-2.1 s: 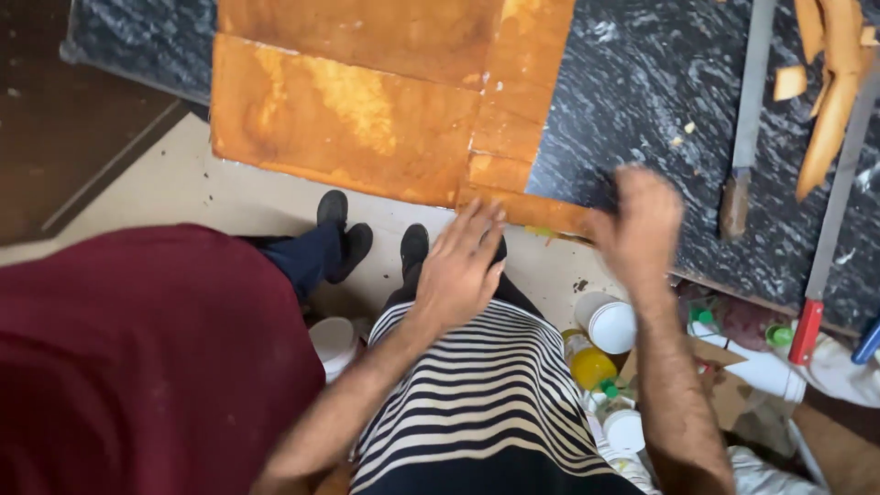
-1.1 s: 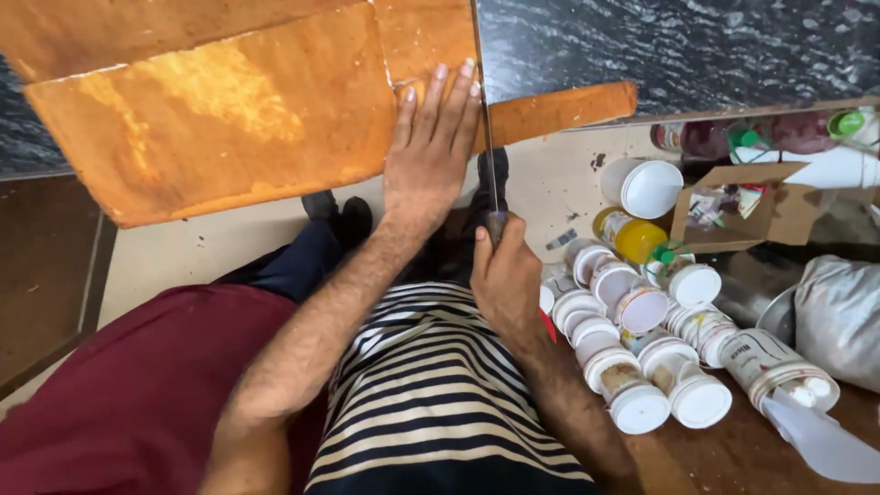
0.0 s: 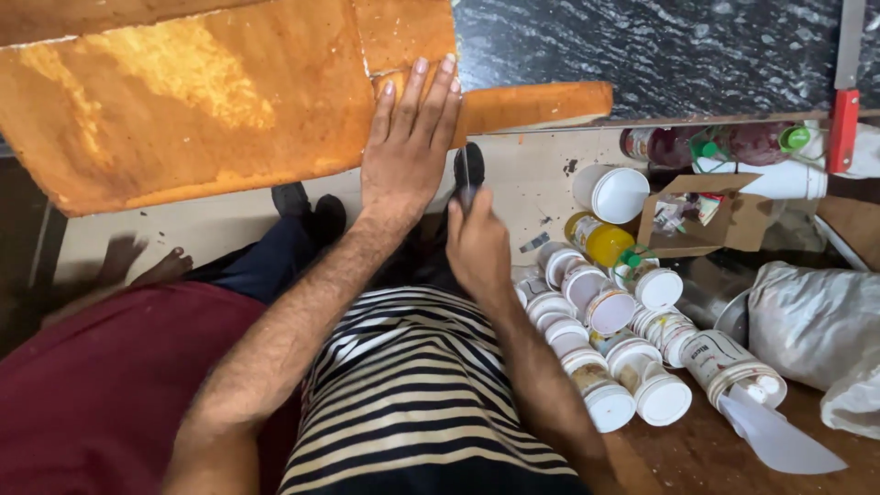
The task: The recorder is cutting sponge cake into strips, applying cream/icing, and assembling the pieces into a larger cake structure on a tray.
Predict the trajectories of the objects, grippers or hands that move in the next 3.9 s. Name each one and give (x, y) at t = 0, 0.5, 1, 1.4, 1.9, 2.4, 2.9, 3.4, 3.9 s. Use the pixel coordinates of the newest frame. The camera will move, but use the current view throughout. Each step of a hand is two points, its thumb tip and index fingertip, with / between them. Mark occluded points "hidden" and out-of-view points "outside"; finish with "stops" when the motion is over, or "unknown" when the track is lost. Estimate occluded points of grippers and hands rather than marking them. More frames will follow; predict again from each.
long knife with wooden handle: (461, 110) outside outside stops
small sponge cake block: (399, 83) (399, 83) (399, 83) (401, 104) (453, 155) (539, 111) (528, 155) (418, 151) (404, 131)
small sponge cake block: hidden (426, 127) (426, 127) (415, 137) (466, 181) (551, 122) (548, 128) (417, 170) (413, 153)
left hand: (442, 132)/(452, 81) (373, 175)/(313, 86) (359, 167)/(303, 90) (352, 166)/(299, 88) (369, 211)/(296, 147) (537, 166)/(498, 102) (533, 156)/(486, 137) (439, 197)/(408, 180) (426, 196)/(395, 173)
right hand: (452, 203)/(473, 192) (561, 75)/(606, 44) (421, 171)/(420, 95) (409, 169)/(408, 92) (477, 194)/(458, 110) (594, 143)/(549, 76) (584, 152)/(606, 86) (466, 194)/(441, 136) (457, 163)/(444, 118)

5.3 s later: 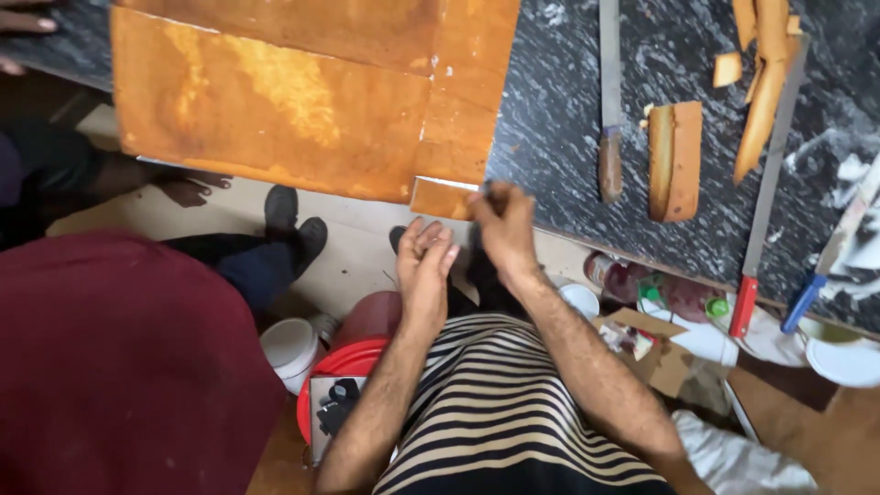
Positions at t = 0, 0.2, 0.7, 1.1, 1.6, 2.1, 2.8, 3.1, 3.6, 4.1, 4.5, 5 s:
icing spatula with blue handle: (839, 241) (839, 241) (839, 241) (839, 241) outside (875, 329) (711, 278) (728, 233) (656, 330) (538, 218) (526, 251) (572, 260)
small sponge cake block: (451, 162) (449, 165) (505, 187) (486, 200) (476, 198) (546, 183) (607, 203) (611, 222) (539, 256) (460, 417) (443, 417) (451, 408)
small sponge cake block: (443, 199) (436, 197) (421, 225) (345, 195) stops
left hand: (444, 236)/(423, 218) (460, 225)/(433, 209) (422, 229)/(405, 243) (297, 115)/(298, 121) (526, 201)/(493, 199) (604, 195)/(573, 170) (619, 202)/(653, 191) (633, 226)/(658, 198) (538, 280)/(559, 250) (439, 453)/(437, 425) (427, 451)/(424, 424) (437, 446)/(430, 414)
right hand: (471, 196)/(482, 194) (458, 179)/(479, 171) (533, 202)/(541, 201) (745, 272)/(771, 269) (865, 323)/(872, 313) (835, 368)/(860, 347) (731, 325)/(736, 301) (746, 282)/(753, 257) (720, 341)/(701, 331) (582, 242)/(530, 259) (555, 288)/(506, 291) (573, 299)/(544, 287)

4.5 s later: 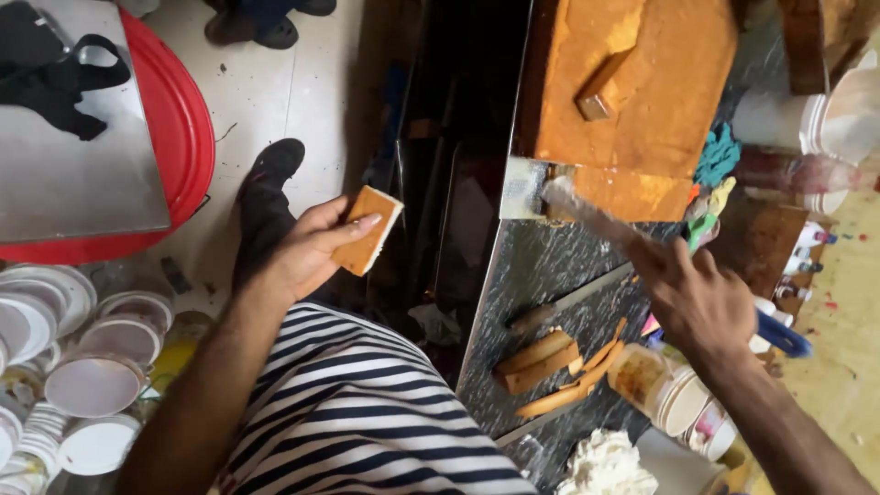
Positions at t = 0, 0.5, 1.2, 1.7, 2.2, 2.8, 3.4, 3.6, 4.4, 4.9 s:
icing spatula with blue handle: (646, 250) (645, 292) (557, 314) (607, 365) (576, 387) (578, 384) (571, 400) (545, 450) (525, 491) (589, 378)
small sponge cake block: (367, 230) (395, 234) (466, 230) (523, 175) (537, 141) (589, 154) (561, 159) stops
small sponge cake block: (612, 84) (612, 84) (612, 84) (612, 84) (612, 84) (612, 84) (634, 47) (540, 52) (623, 284) (624, 314)
left hand: (370, 218)/(385, 206) (403, 229)/(415, 208) (507, 273)/(522, 215) (573, 185)/(569, 182) (581, 158)/(568, 146) (617, 232)/(631, 162) (684, 38)/outside (603, 54)/(591, 29) (682, 301)/(668, 313) (687, 316)/(686, 336)
right hand: (672, 284)/(640, 244) (662, 302)/(635, 277) (587, 380)/(597, 346) (603, 416)/(613, 387) (574, 419)/(582, 395) (571, 419)/(581, 396) (561, 425)/(548, 408) (547, 465)/(556, 454) outside (572, 415)/(602, 409)

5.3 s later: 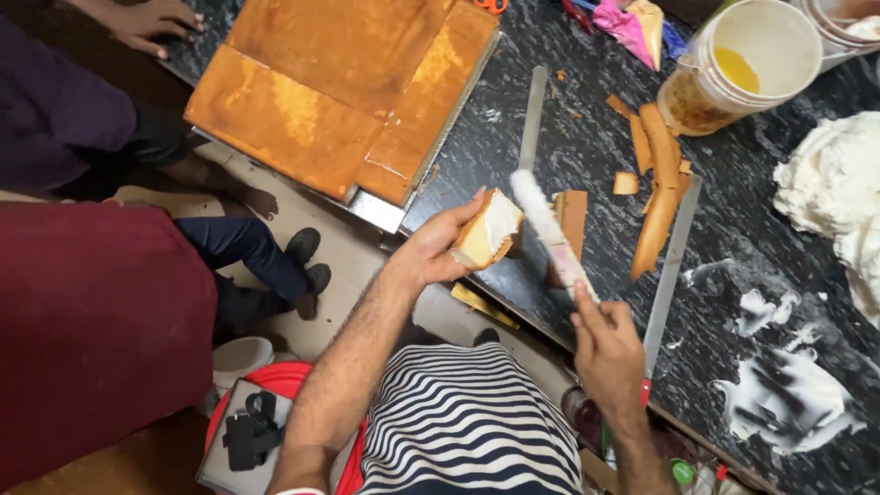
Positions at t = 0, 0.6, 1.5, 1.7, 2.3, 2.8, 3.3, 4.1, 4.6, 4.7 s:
icing spatula with blue handle: (567, 265) (767, 389) (500, 277) (392, 252) (324, 260) (387, 295) (345, 358) (363, 313) (314, 308) (280, 282)
small sponge cake block: (487, 230) (418, 268) (355, 360) (315, 418) (304, 471) (289, 449) (292, 378) (306, 369) (304, 338) (293, 352)
left hand: (479, 191)/(510, 203) (424, 239)/(449, 244) (324, 352)/(346, 333) (278, 419)/(298, 397) (268, 479)/(280, 463) (265, 463)/(265, 434) (286, 396)/(268, 358) (290, 361)/(298, 345) (289, 337)/(299, 329) (282, 349)/(293, 342)
right hand: (569, 320)/(571, 289) (732, 428)/(749, 404) (552, 303)/(534, 278) (442, 256)/(411, 254) (333, 266)/(328, 260) (422, 299)/(393, 291) (404, 372)/(379, 351) (406, 327)/(391, 306) (333, 297)/(328, 295) (290, 276)/(290, 270)

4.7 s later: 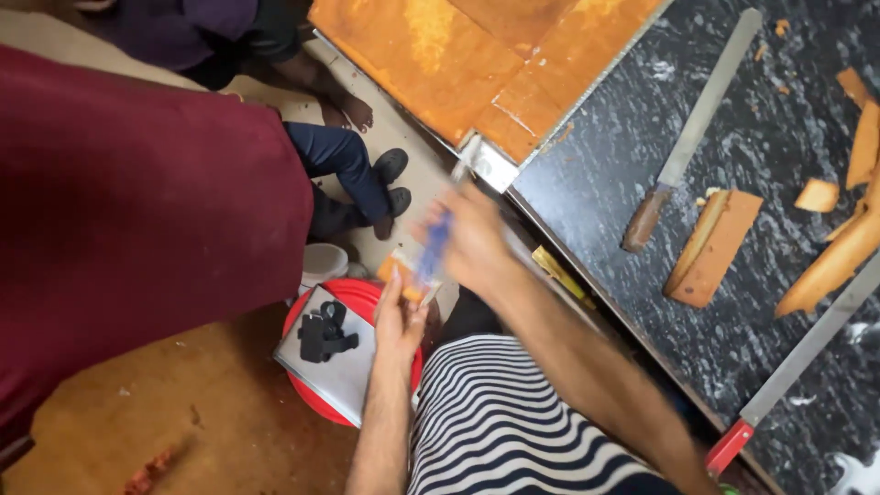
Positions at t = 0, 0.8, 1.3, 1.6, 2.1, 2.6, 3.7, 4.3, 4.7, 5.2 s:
long knife with red handle: (802, 355) (802, 355) (802, 355) (802, 355) (802, 355) (802, 355) (877, 329) (754, 271) (745, 272) (743, 258)
icing spatula with blue handle: (448, 206) (711, 302) (723, 304) (734, 311) (799, 374) outside outside stops
small sponge cake block: (404, 279) (470, 167) (469, 153) (480, 143) (488, 151) (557, 148) stops
long thick sponge cake strip: (712, 247) (712, 247) (712, 247) (712, 247) (712, 247) (712, 247) (718, 232) (732, 251) (737, 251) (742, 246)
left hand: (395, 274)/(405, 268) (465, 163)/(461, 164) (472, 159)/(438, 160) (535, 184)/(471, 131) (549, 191)/(495, 122) (581, 178)/(533, 121) (757, 244)/(772, 220) (768, 230)/(784, 204) (776, 227)/(789, 208) (782, 224)/(792, 211)
right hand: (441, 198)/(442, 190) (718, 334)/(706, 293) (720, 346)/(714, 303) (724, 356)/(719, 313) (776, 419)/(780, 381) (834, 455)/(879, 453) (734, 385)/(730, 381) (718, 350)/(725, 357) (714, 343)/(720, 348) (717, 323)/(722, 327)

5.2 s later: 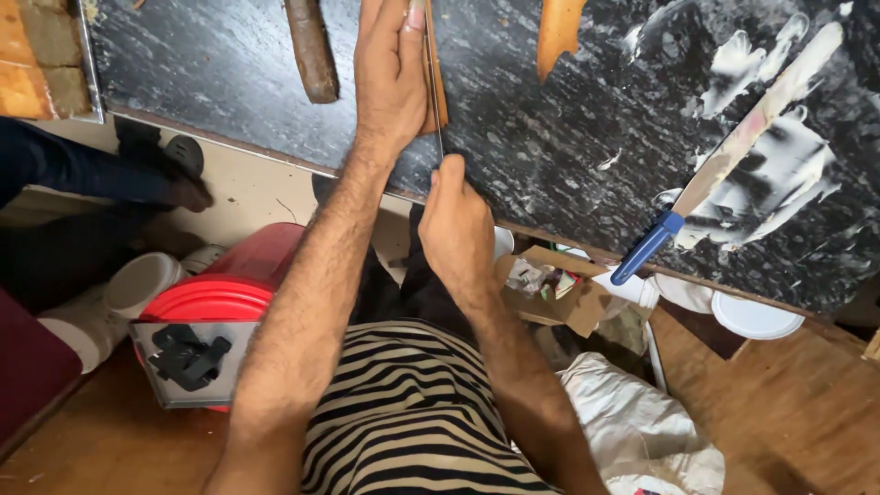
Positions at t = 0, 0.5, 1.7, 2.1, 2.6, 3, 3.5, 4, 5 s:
long knife with red handle: (433, 76) (427, 103) (610, 91) stops
icing spatula with blue handle: (729, 154) (729, 154) (834, 255) (703, 188) (747, 143) (723, 207) (673, 266) (799, 257) (164, 226)
long thick sponge cake strip: (419, 62) (408, 51) outside stops
left hand: (411, 14)/outside (405, 4)/outside (431, 221)/(431, 199) (407, 224)/(406, 198) (268, 226)/(253, 209) (239, 219)/(210, 191) (207, 126)/(81, 77) unknown
right hand: (433, 186)/(445, 186) (430, 210)/(441, 209) (740, 296)/(804, 276) (729, 336)/(751, 327) (704, 201)/(729, 189) (665, 237)/(685, 239) (666, 300)/(654, 294) (792, 295)/(805, 279) (247, 251)/(191, 228)

